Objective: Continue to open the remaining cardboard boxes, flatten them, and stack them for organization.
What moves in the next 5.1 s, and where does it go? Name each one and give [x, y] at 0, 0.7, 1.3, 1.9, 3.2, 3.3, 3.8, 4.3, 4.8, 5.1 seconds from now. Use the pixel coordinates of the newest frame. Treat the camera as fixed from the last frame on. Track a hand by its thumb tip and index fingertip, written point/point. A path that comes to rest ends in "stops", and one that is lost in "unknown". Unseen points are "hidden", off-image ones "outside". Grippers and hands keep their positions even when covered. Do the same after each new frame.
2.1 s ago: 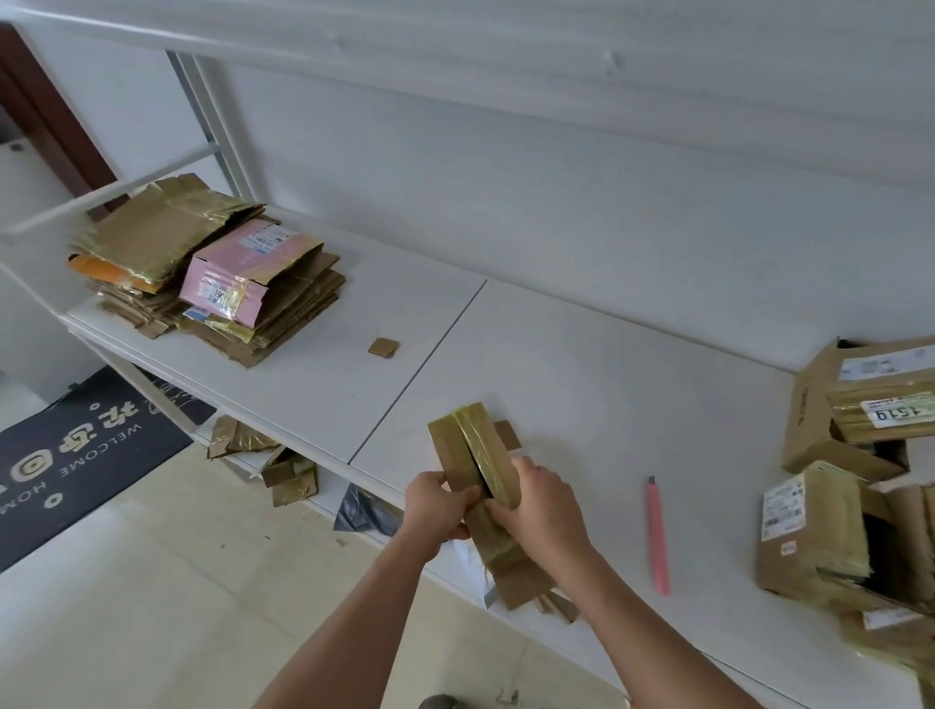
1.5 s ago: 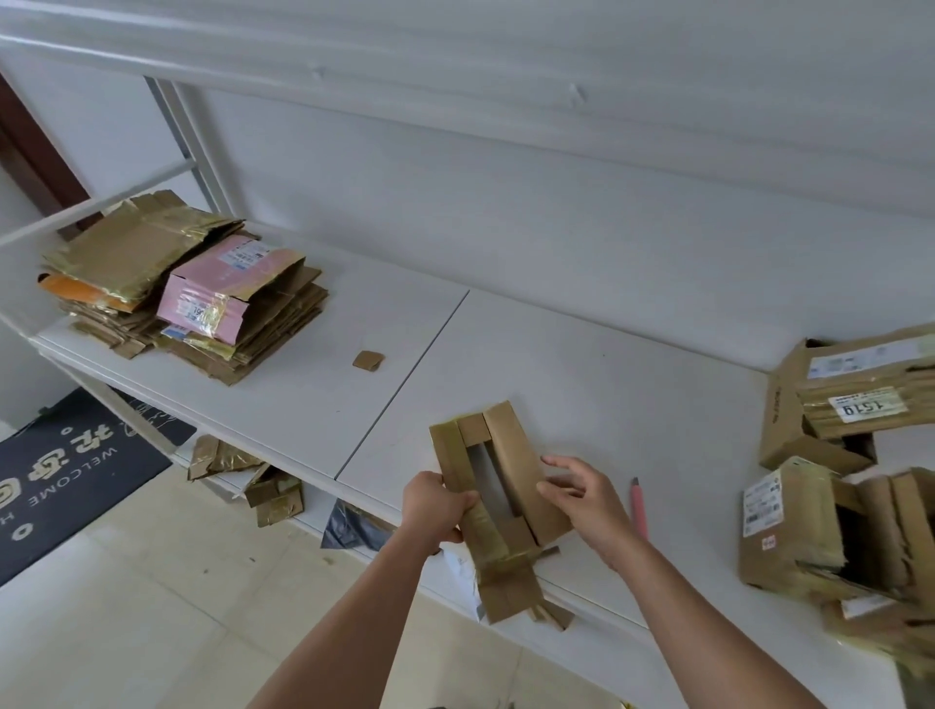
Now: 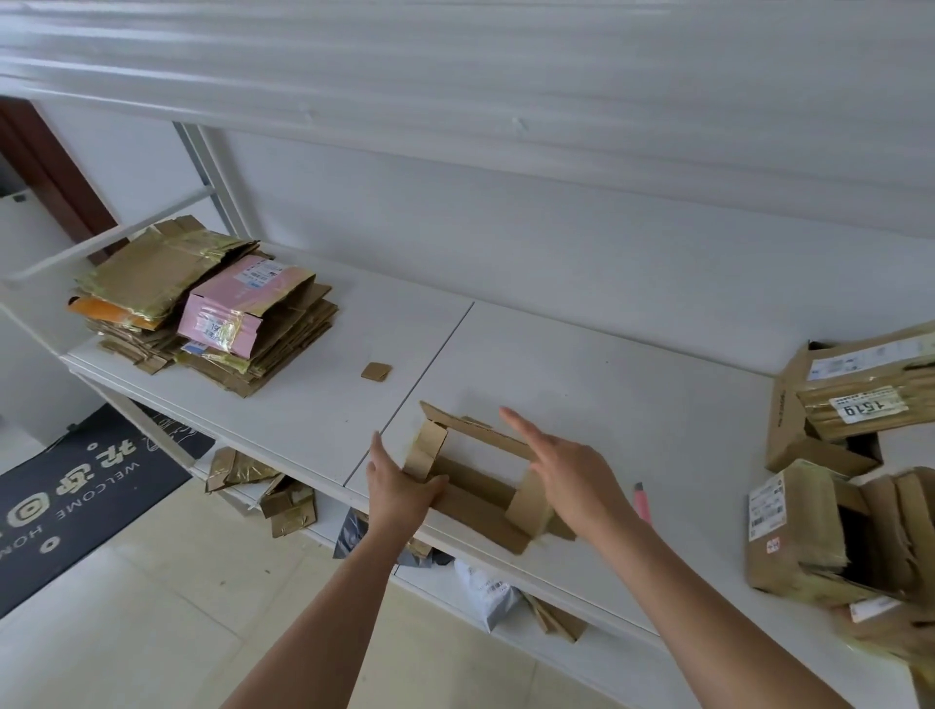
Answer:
long brown cardboard box with white label: [486, 479] [502, 475] [482, 506] [493, 514] [476, 469] [447, 478] stops
small taped cardboard box with red sticker: [811, 534] [811, 534] [811, 534] [811, 534] [754, 460] [697, 444] [534, 460] [541, 488] stops
pink utility knife: [641, 503] [641, 503] [641, 503] [641, 503] [641, 503] [641, 503] [641, 503] [641, 503] [642, 544] [652, 480]
left hand: [443, 477]/[378, 433] [454, 481]/[442, 462] [410, 506]/[408, 516] [448, 542]/[428, 461] [616, 461]/[610, 460] [599, 433]/[605, 455] [518, 437]/[512, 422] [533, 471]/[499, 416] stops
right hand: [530, 455]/[511, 394] [535, 481]/[579, 447] [529, 529]/[519, 515] [497, 519]/[526, 468] [759, 501]/[779, 449] [722, 484]/[748, 435] [579, 509]/[571, 471] [559, 485]/[566, 448] [654, 575]/[637, 542] [641, 473]/[643, 472]

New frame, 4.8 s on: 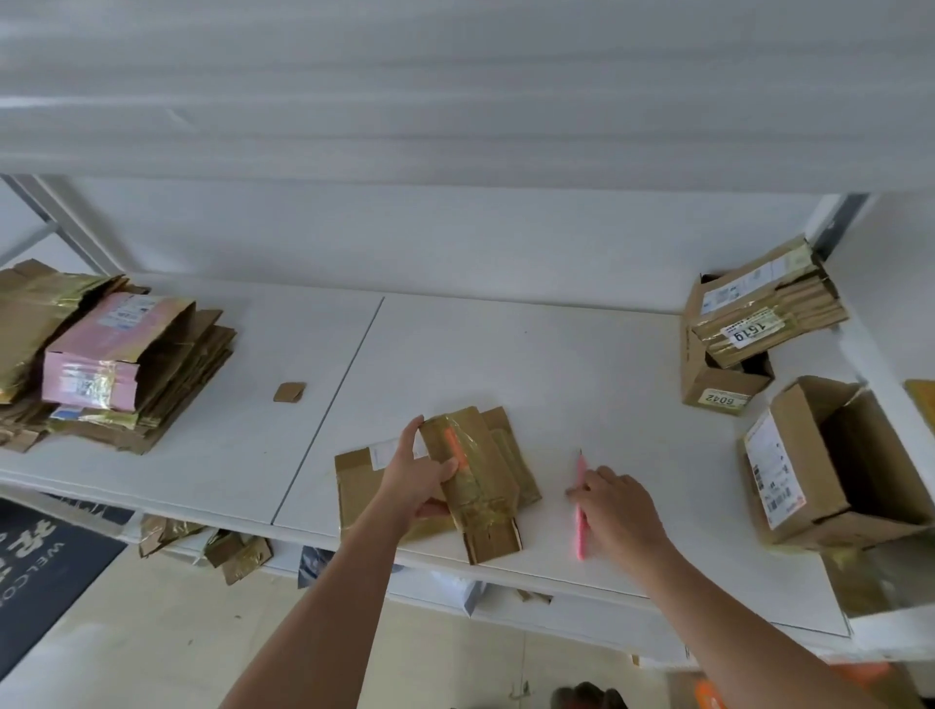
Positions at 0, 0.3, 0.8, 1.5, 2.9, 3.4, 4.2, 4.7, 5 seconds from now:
small taped cardboard box with red sticker: [472, 477] [473, 476] [469, 478] [466, 480] [476, 477] [514, 454] stops
pink utility knife: [580, 506] [573, 447] [499, 437] [484, 441] [590, 520] [617, 466] [612, 472] [612, 473] [611, 496]
left hand: [456, 468]/[426, 419] [454, 466]/[426, 417] [453, 467]/[424, 415] [453, 465]/[424, 417] [457, 460]/[425, 419] [515, 469]/[460, 415] [509, 465]/[452, 413] [511, 466]/[457, 416] [517, 467]/[464, 426]
right hand: [596, 532]/[576, 504] [563, 441]/[565, 439] [473, 424]/[480, 432] [466, 428]/[471, 437] [561, 495]/[564, 507] [593, 433]/[594, 449] [584, 443]/[586, 458] [585, 446]/[590, 465] [582, 466]/[587, 483]

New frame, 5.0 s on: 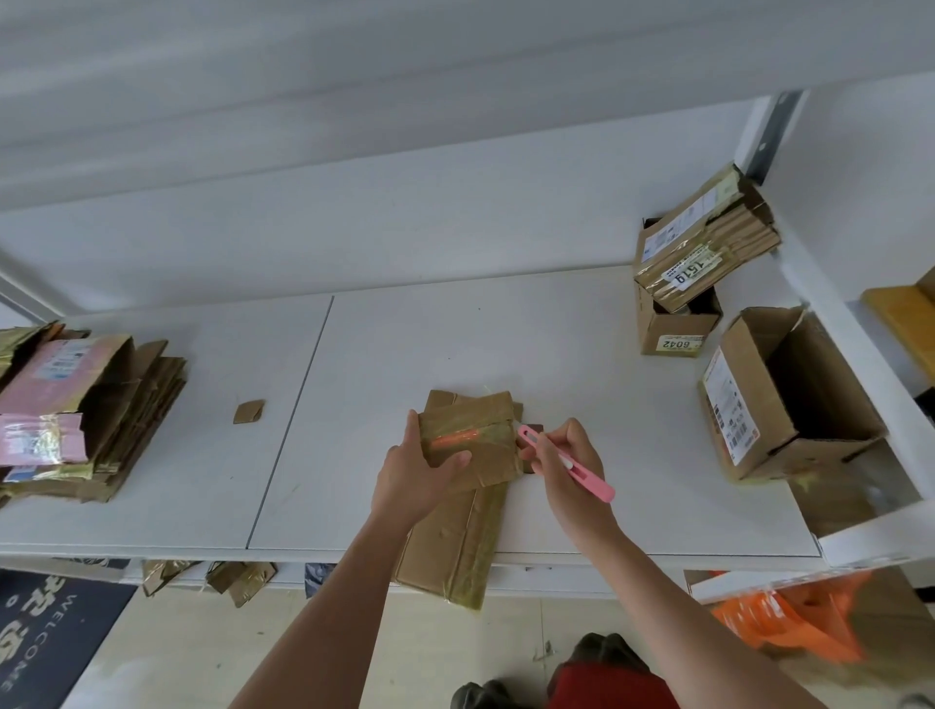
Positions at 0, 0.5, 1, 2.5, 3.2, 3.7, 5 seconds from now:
small taped cardboard box with red sticker: [470, 441] [473, 445] [472, 437] [481, 475] [480, 465] stops
pink utility knife: [567, 463] [576, 497] [576, 453] [552, 411] [564, 431] [563, 424] [595, 439]
left hand: [472, 450]/[421, 417] [465, 453]/[414, 406] [469, 433]/[415, 422] [461, 463]/[437, 423] [453, 453]/[440, 426] [481, 451]/[440, 418] [488, 468]/[444, 425]
right hand: [537, 438]/[544, 454] [539, 468]/[553, 487] [554, 425]/[558, 435] [533, 383]/[534, 392] [534, 411]/[540, 423] [534, 408]/[540, 418] [561, 425]/[573, 435]

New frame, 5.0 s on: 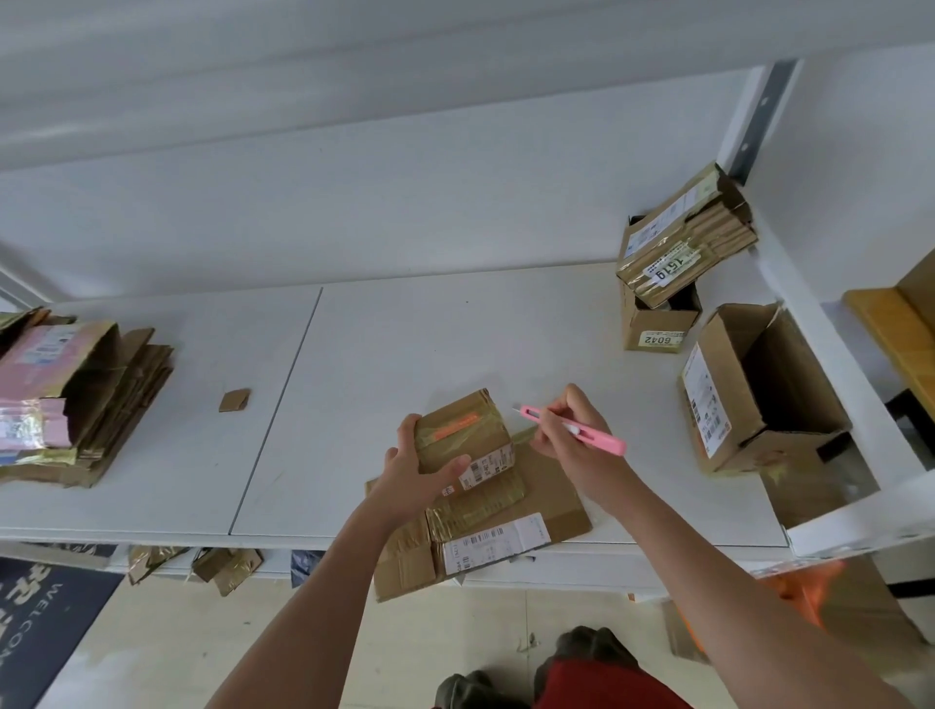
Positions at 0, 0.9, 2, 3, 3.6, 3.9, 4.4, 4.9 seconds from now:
small taped cardboard box with red sticker: [467, 453] [467, 454] [467, 451] [435, 419] [428, 433] [434, 432] [447, 431] [449, 431]
pink utility knife: [573, 430] [571, 450] [593, 436] [577, 442] stops
left hand: [468, 457]/[426, 415] [468, 457]/[419, 415] [468, 453]/[423, 415] [430, 421]/[400, 395] [419, 449]/[387, 409] [425, 444]/[392, 404] [418, 441]/[396, 400] [446, 432]/[406, 394]
right hand: [539, 415]/[550, 425] [535, 436]/[549, 448] [563, 419]/[566, 419] [444, 424]/[464, 381] [415, 446]/[452, 384] [434, 440]/[448, 393] [484, 417]/[467, 420] [474, 422]/[485, 390]

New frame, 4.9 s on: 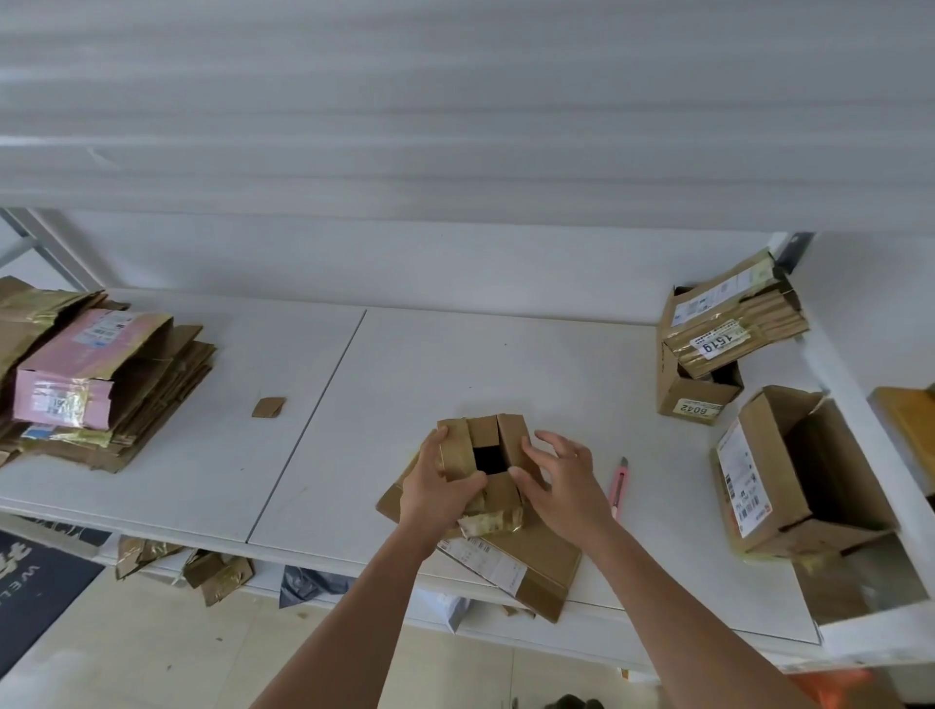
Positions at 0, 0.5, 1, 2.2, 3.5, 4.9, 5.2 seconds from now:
long brown cardboard box with white label: [504, 553] [504, 553] [504, 553] [504, 553] [459, 559] [515, 593] [489, 605]
small taped cardboard box with red sticker: [485, 471] [473, 471] [485, 460] [454, 505] [343, 466] [463, 519] [452, 518]
left hand: [485, 471]/[448, 427] [430, 493]/[450, 470] [421, 441]/[450, 412] [405, 514]/[406, 519] [281, 472]/[279, 451] [428, 495]/[402, 460] [425, 492]/[380, 462]
right hand: [512, 465]/[523, 434] [510, 468]/[515, 443] [526, 413]/[520, 430] [529, 528]/[505, 517] [502, 517]/[490, 491] [513, 503]/[538, 492] [510, 507]/[525, 497]

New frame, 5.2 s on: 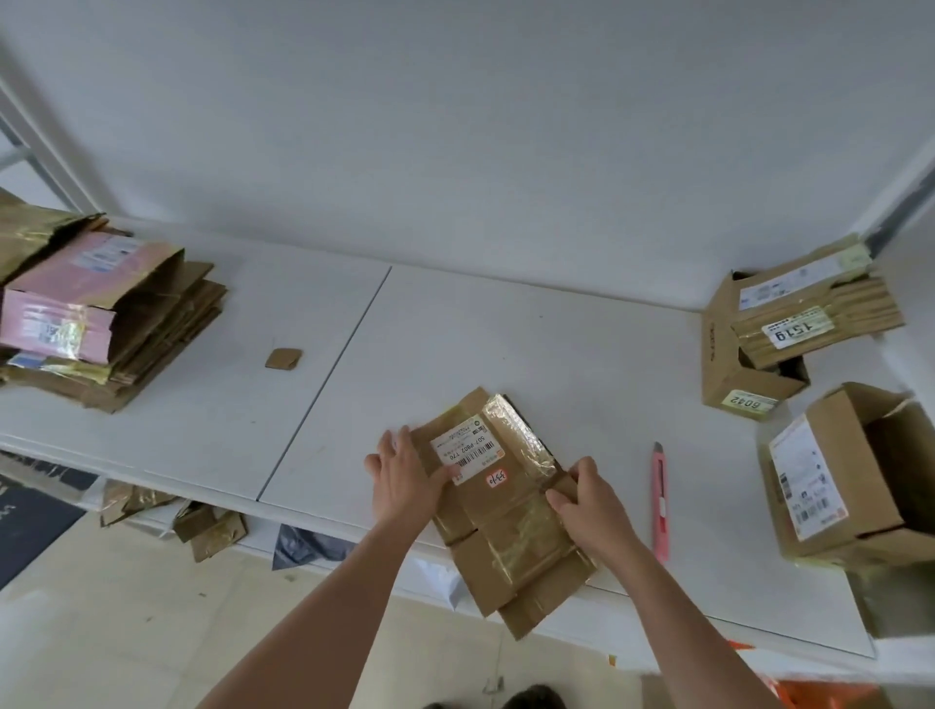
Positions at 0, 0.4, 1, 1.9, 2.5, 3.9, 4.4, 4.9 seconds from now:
long brown cardboard box with white label: [538, 592] [453, 544] [458, 545] [32, 392] [109, 357] [81, 323] [81, 323] hidden
small taped cardboard box with red sticker: [494, 494] [449, 451] [441, 454] outside [87, 283] [99, 274] [99, 274] hidden
left hand: [455, 463]/[406, 427] [414, 462]/[405, 470] [406, 473]/[400, 473] outside [18, 310]/[38, 303] [97, 282]/[116, 242] [347, 407]/[371, 350] [536, 430]/[553, 375]
right hand: [548, 488]/[565, 478] [492, 464]/[517, 426] [475, 465]/[479, 431] [41, 325]/[73, 279] [108, 309]/[144, 282] [149, 317]/[179, 281] [396, 443]/[438, 395] [621, 449]/[656, 410]

